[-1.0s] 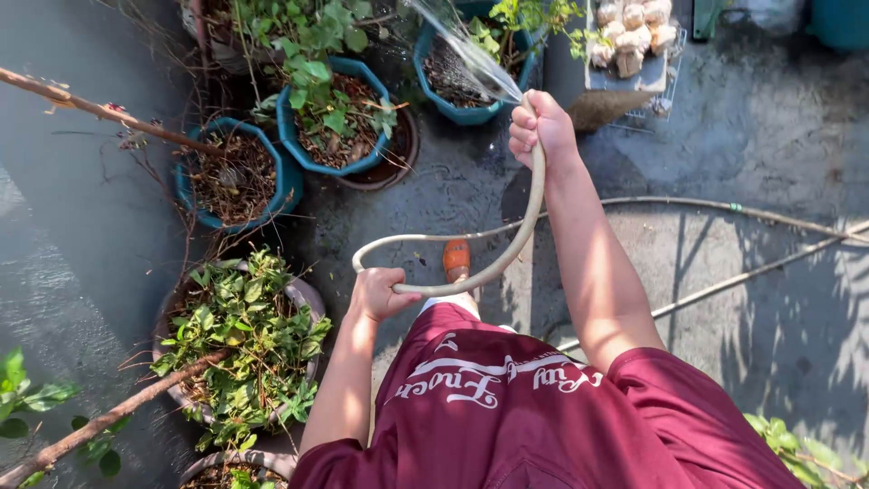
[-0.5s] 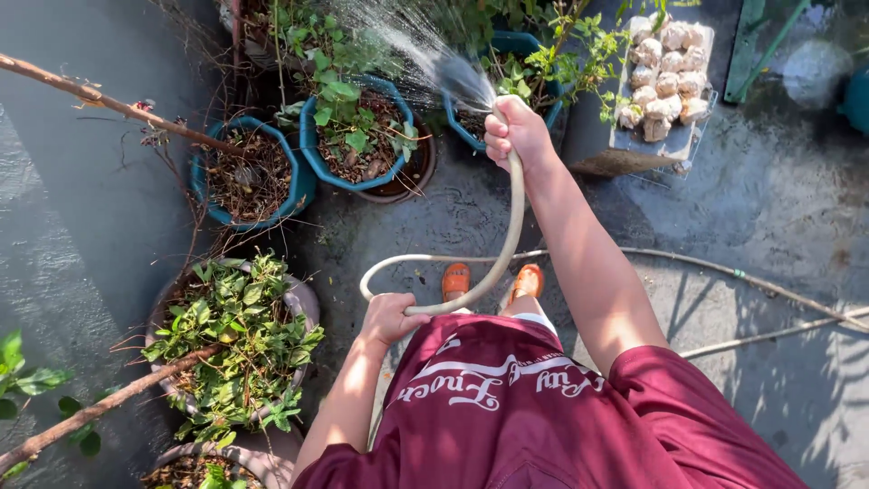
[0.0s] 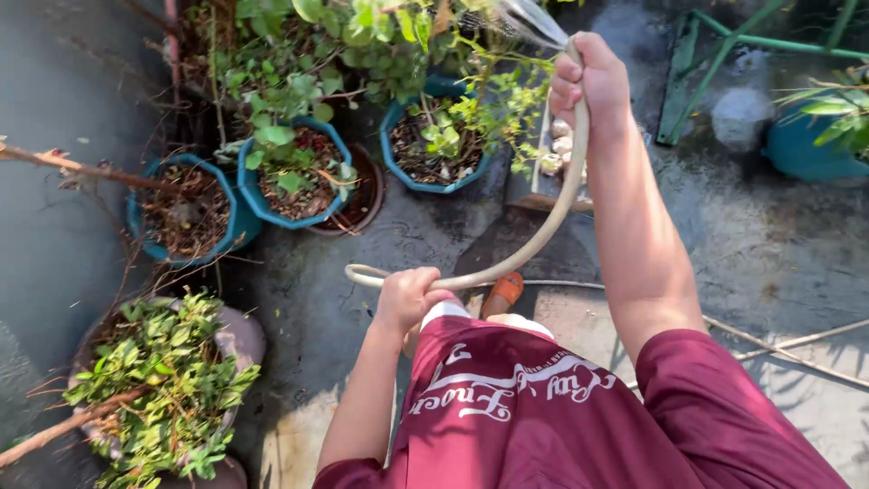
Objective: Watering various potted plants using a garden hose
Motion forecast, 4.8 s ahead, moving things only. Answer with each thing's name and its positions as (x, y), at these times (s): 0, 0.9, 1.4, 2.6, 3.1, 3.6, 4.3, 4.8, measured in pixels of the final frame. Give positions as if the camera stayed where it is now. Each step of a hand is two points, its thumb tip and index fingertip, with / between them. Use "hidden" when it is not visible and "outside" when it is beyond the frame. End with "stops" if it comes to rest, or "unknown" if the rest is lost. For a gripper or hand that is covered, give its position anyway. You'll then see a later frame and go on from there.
beige garden hose: (546, 234) outside outside (551, 241) (481, 335) (414, 346) (321, 201) (249, 54)
left hand: (453, 291)/(430, 284) (483, 64)/(464, 86) (473, 51)/(444, 79) (469, 283)/(439, 293) (424, 377)/(405, 376) (389, 395)/(374, 400) (301, 280)/(301, 282) (229, 136)/(239, 147)
right hand: (577, 35)/(585, 67) outside outside (636, 55)/(640, 73) (527, 220)/(528, 236) (405, 229)/(411, 240) (296, 51)/(294, 66) outside

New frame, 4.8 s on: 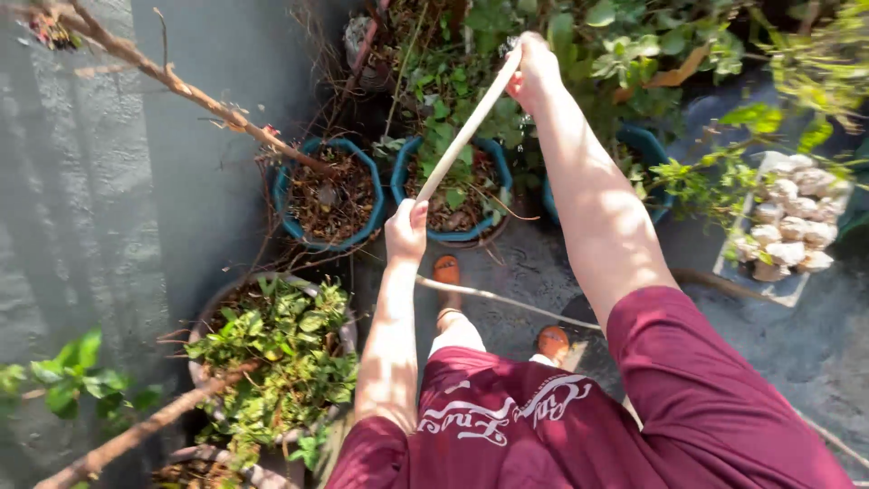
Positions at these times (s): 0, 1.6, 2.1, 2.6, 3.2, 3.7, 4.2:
beige garden hose: (466, 132) outside outside outside (532, 54) (526, 68) outside
right hand: (523, 44)/(511, 53) outside/(553, 19) outside outside outside outside outside

